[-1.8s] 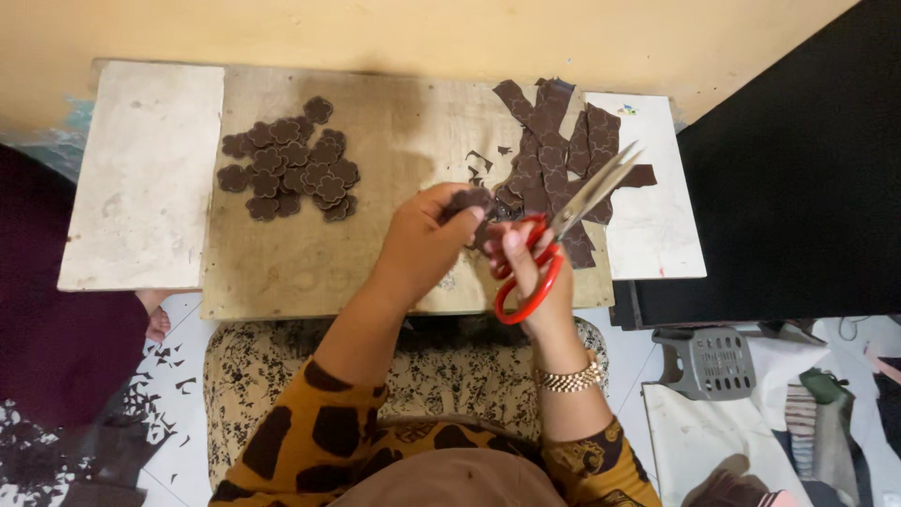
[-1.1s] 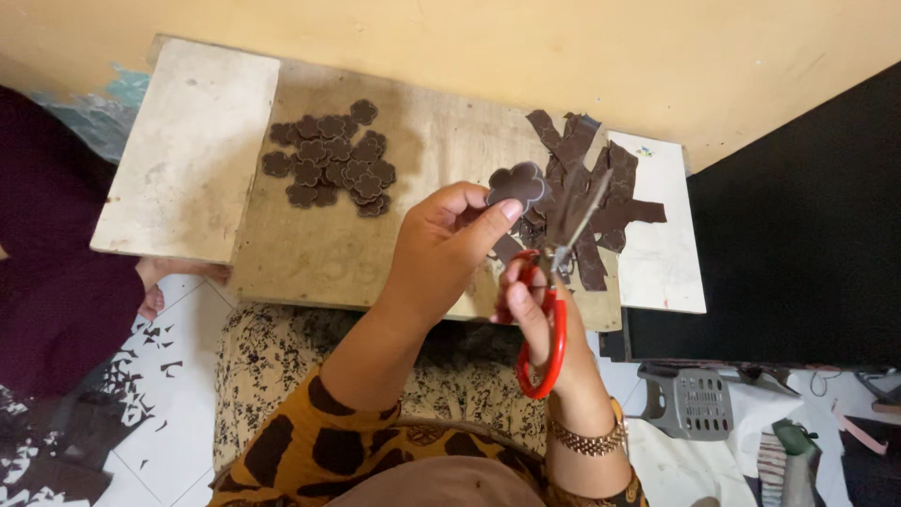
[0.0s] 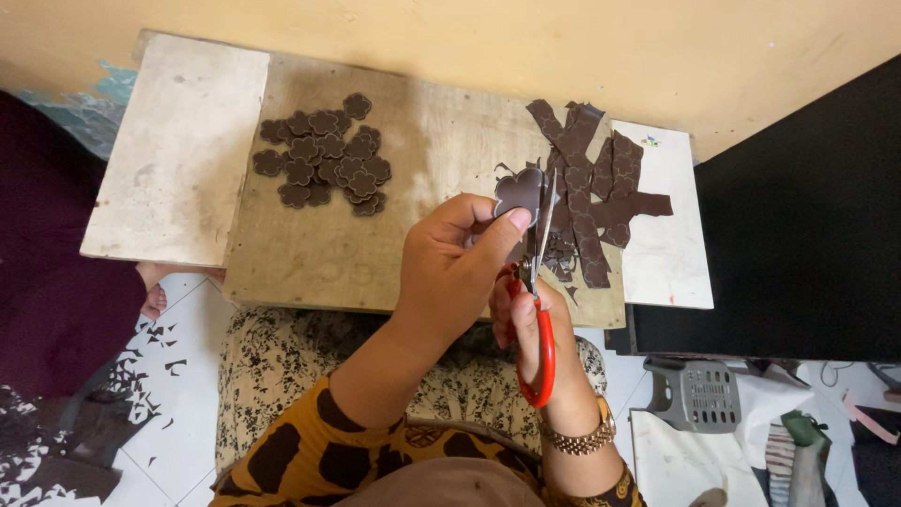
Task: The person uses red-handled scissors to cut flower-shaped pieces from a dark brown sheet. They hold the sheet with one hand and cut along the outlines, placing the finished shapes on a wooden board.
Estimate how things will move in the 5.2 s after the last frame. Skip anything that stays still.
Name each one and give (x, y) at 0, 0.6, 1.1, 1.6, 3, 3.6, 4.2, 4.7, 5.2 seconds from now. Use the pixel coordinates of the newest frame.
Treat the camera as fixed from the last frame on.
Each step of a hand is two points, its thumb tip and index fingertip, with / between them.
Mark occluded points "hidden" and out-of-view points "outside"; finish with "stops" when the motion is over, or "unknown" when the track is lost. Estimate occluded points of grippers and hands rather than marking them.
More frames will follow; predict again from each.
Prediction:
red-handled scissors: (535, 279) (500, 308) (505, 335) (515, 343) (513, 377) (519, 403) (520, 405) (515, 406) (513, 427)
brown flower cutout: (518, 196) (462, 228) (484, 271) (500, 293) (476, 314) (490, 332) (496, 341) (485, 339) (484, 360)
left hand: (517, 219)/(516, 226) (468, 234)/(465, 220) (482, 274)/(478, 263) (495, 291)/(480, 292) (487, 313)/(483, 301) (505, 345)/(496, 319) (508, 350)/(494, 327) (493, 354)/(480, 330) (493, 373)/(482, 350)
right hand: (530, 299)/(508, 320) (485, 324)/(477, 340) (503, 362)/(478, 370) (507, 367)/(482, 374) (494, 390)/(494, 413) (506, 431)/(490, 429) (514, 432)/(491, 435) (501, 431)/(496, 443) (505, 451)/(492, 454)

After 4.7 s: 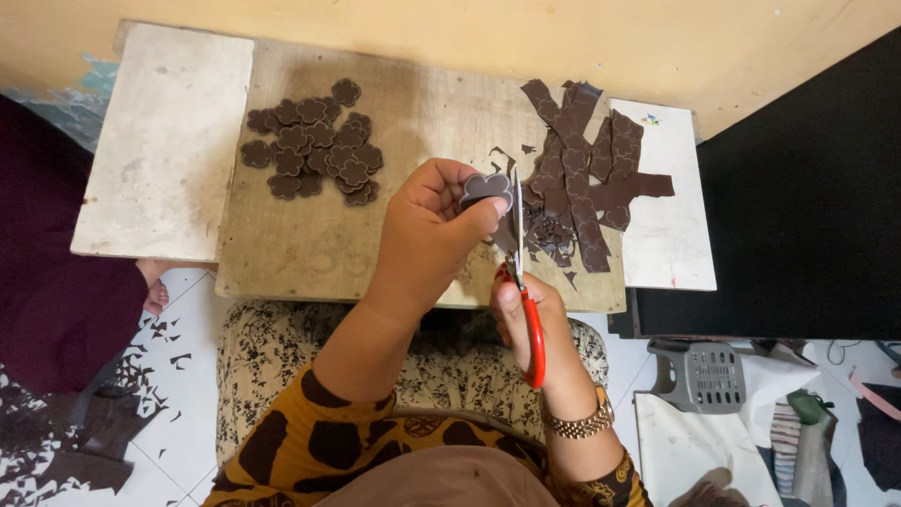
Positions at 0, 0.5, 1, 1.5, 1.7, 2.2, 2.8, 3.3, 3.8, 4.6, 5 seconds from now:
red-handled scissors: (520, 275) (518, 290) (515, 295) (514, 300) (519, 310) (518, 309) (525, 332) (535, 338) (534, 342) (524, 318) (522, 312)
brown flower cutout: (487, 194) (488, 218) (484, 218) (484, 223) (489, 236) (488, 236) (496, 264) (513, 279) (513, 284) (486, 263) (360, 204)
left hand: (496, 207)/(482, 188) (497, 230)/(485, 209) (492, 227)/(481, 213) (492, 238)/(481, 209) (498, 250)/(481, 216) (497, 249)/(485, 217) (506, 278)/(500, 255) (511, 289)/(510, 283) (509, 293)/(508, 285) (486, 276)/(492, 267) (377, 205)/(339, 175)
right hand: (508, 289)/(504, 318) (512, 302)/(501, 324) (507, 313)/(501, 335) (511, 320)/(501, 339) (516, 334)/(506, 350) (512, 332)/(506, 351) (521, 354)/(511, 368) (535, 365)/(504, 367) (531, 361)/(511, 375) (511, 328)/(509, 355) (496, 323)/(500, 344)

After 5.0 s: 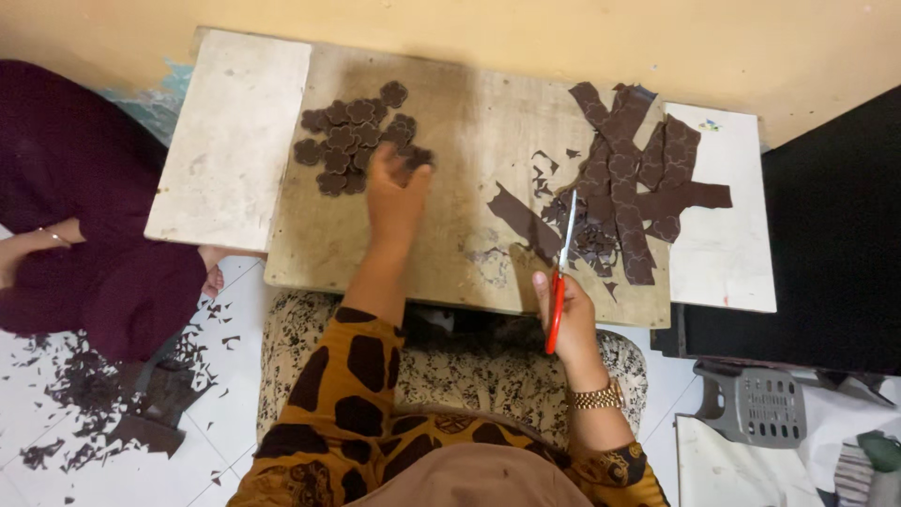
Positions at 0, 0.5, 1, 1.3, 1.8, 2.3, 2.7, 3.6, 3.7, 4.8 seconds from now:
red-handled scissors: (562, 269) (618, 253) (610, 256) (668, 214) (690, 204) (641, 242) (608, 263) (607, 264) (608, 264) (600, 277)
brown flower cutout: (415, 158) (379, 119) stops
brown strip with flower outlines: (525, 223) (525, 223) (584, 200) (630, 186) (646, 135) (695, 130) hidden hidden hidden hidden
left hand: (432, 154)/(399, 128) (543, 186)/(564, 149) (536, 195)/(550, 191) (564, 207)/(584, 213) (594, 142)/(609, 146) (605, 152)/(611, 170) (593, 151)/(572, 183) (595, 140)/(569, 177) (595, 141)/(576, 174) (574, 172)/(593, 163)
right hand: (537, 278)/(539, 300) (587, 250)/(580, 275) (586, 247)/(572, 268) (619, 219)/(608, 224) (581, 222)/(613, 229) (603, 281)/(581, 264) (576, 316)/(550, 273) (613, 314)/(552, 295) (612, 311)/(553, 294) (576, 303)/(525, 282)

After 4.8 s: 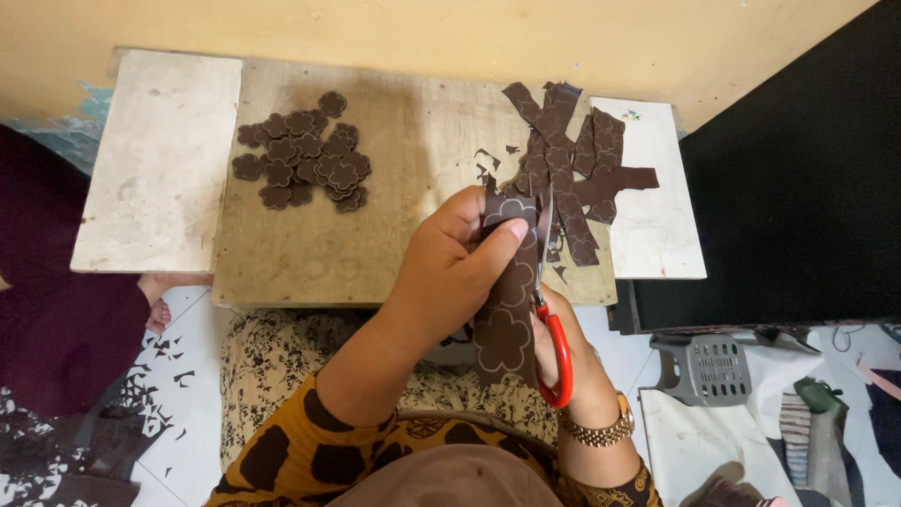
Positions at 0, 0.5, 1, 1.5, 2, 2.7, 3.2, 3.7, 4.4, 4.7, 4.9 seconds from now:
red-handled scissors: (541, 292) (551, 280) (551, 284) (557, 280) (557, 277) (534, 281) (534, 285) (532, 288) (548, 277) (532, 285) (538, 286)
brown strip with flower outlines: (507, 284) (546, 285) (564, 285) (570, 282) (535, 280) (497, 257) (484, 259) (479, 267) (485, 214) (456, 218) (464, 225)
left hand: (515, 228)/(527, 220) (526, 227)/(535, 225) (533, 229)/(538, 231) (540, 223)/(539, 232) (521, 221)/(531, 217) (505, 211)/(511, 217) (507, 225)/(509, 236) (503, 229)/(500, 244) (516, 215)/(531, 223) (498, 220)/(505, 225) (513, 225)/(515, 232)
right hand: (525, 312)/(491, 298) (527, 307)/(515, 288) (521, 296)/(511, 281) (526, 294)/(515, 285) (517, 294)/(510, 286) (508, 299)/(511, 316) (511, 307)/(513, 314) (511, 308)/(525, 327) (518, 291)/(523, 319) (504, 308)/(505, 317) (509, 308)/(508, 312)

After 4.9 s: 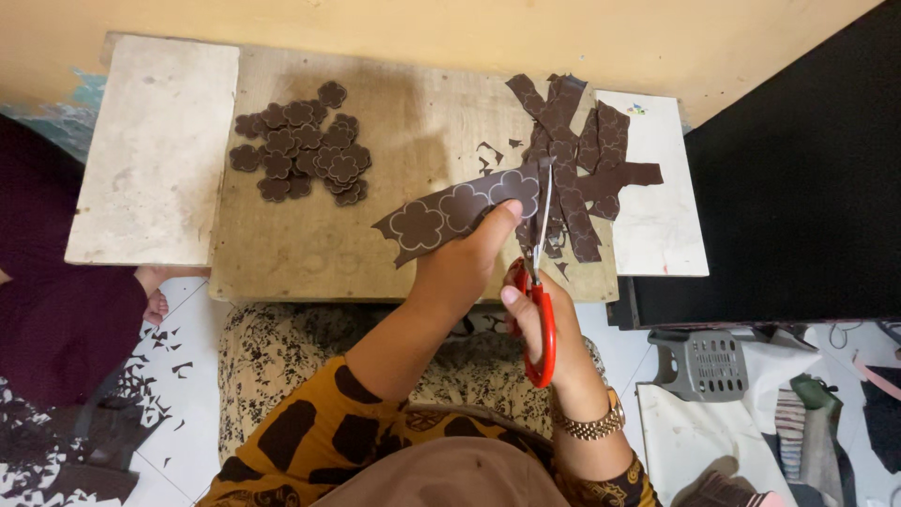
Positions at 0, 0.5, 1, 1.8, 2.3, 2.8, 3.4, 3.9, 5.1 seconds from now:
red-handled scissors: (535, 272) (535, 276) (525, 283) (514, 287) (513, 287) (535, 279) (535, 277) (527, 292) (518, 293)
brown strip with flower outlines: (463, 208) (459, 212) (444, 203) (439, 199) (436, 200) (476, 226) (487, 240) (502, 230) (484, 242)
left hand: (512, 208)/(514, 216) (508, 209)/(507, 229) (493, 211)/(488, 223) (488, 227)/(492, 218) (490, 221)/(492, 214) (505, 230)/(512, 273) (507, 256)/(528, 291) (416, 192)/(452, 179) (487, 233)/(495, 239)
right hand: (507, 292)/(505, 297) (514, 291)/(516, 310) (501, 300)/(512, 320) (495, 306)/(497, 319) (491, 310)/(490, 319) (508, 295)/(496, 293) (483, 314)/(483, 303) (503, 318)/(506, 329) (495, 316)/(495, 323)

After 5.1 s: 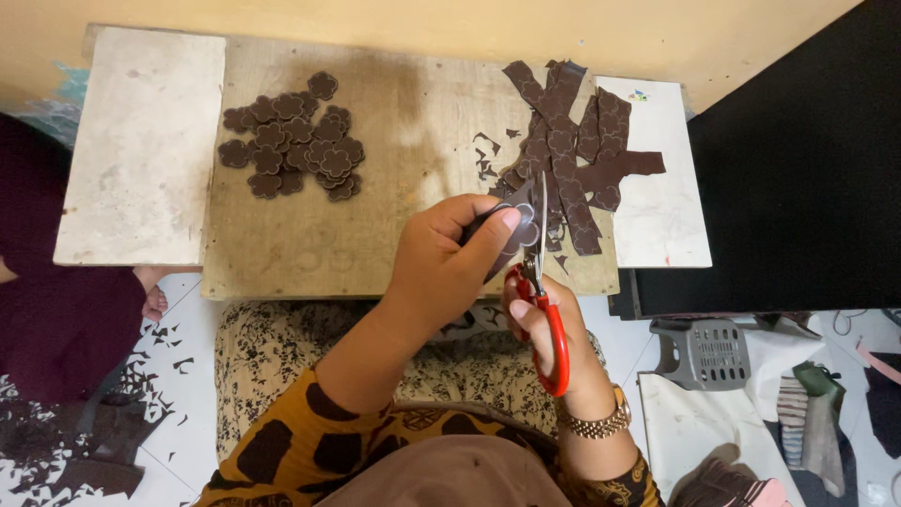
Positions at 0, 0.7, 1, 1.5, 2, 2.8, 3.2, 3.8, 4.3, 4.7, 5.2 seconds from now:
red-handled scissors: (536, 280) (530, 281) (526, 273) (538, 277) (531, 274) (525, 278) (526, 276) (522, 280) (524, 279) (521, 280) (518, 283)
brown strip with flower outlines: (504, 228) (481, 227) (474, 209) (470, 207) (449, 209) (441, 196) (442, 197) (438, 190) (436, 189) (439, 167) (449, 150)
left hand: (508, 218)/(515, 225) (492, 219)/(498, 226) (496, 208)/(459, 208) (498, 216)/(498, 230) (504, 204)/(500, 216) (497, 217)/(497, 206) (498, 219)/(502, 211) (497, 221)/(499, 212) (496, 221)/(501, 211) (492, 219)/(481, 193) (488, 217)/(477, 176)
right hand: (514, 303)/(513, 311) (512, 304)/(519, 315) (508, 291)/(516, 308) (511, 295)/(514, 310) (511, 293)/(506, 304) (506, 300)/(499, 296) (506, 296)/(504, 303) (507, 308)/(497, 302) (505, 303)/(506, 311) (506, 305)/(505, 310) (499, 306)/(506, 318)

